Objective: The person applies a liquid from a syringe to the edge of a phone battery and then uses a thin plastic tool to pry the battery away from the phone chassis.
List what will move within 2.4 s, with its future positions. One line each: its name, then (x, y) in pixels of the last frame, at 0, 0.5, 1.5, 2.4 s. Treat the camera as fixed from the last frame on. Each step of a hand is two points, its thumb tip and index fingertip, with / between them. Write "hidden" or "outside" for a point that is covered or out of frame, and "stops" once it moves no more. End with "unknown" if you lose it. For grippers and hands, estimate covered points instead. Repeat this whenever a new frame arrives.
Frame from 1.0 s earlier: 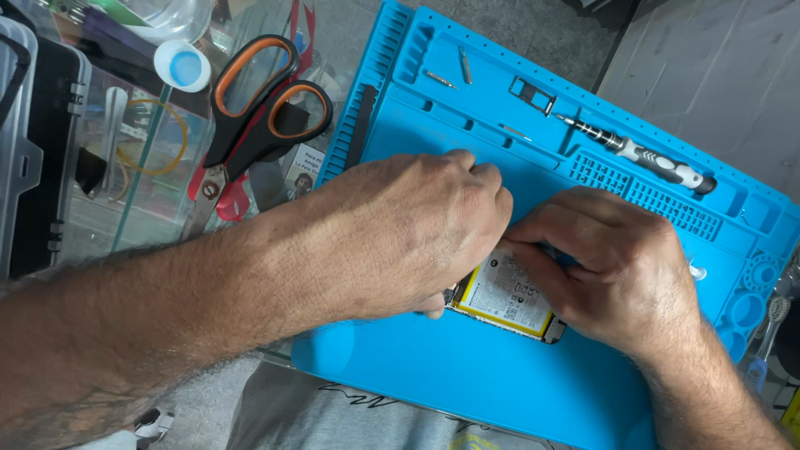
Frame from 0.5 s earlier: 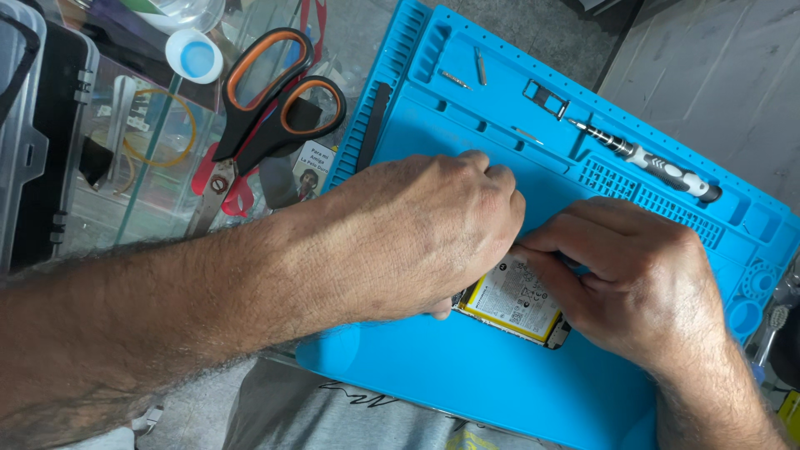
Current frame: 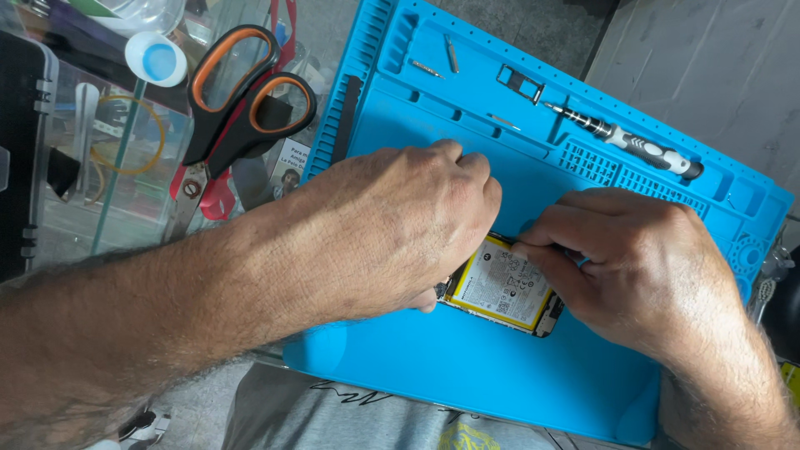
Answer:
thin plastic pry tool: (514, 240) (513, 241) (525, 241) (533, 244)
right hand: (535, 244)/(523, 250) (535, 243)/(526, 238) (539, 248)/(538, 245) (555, 247)/(546, 241)

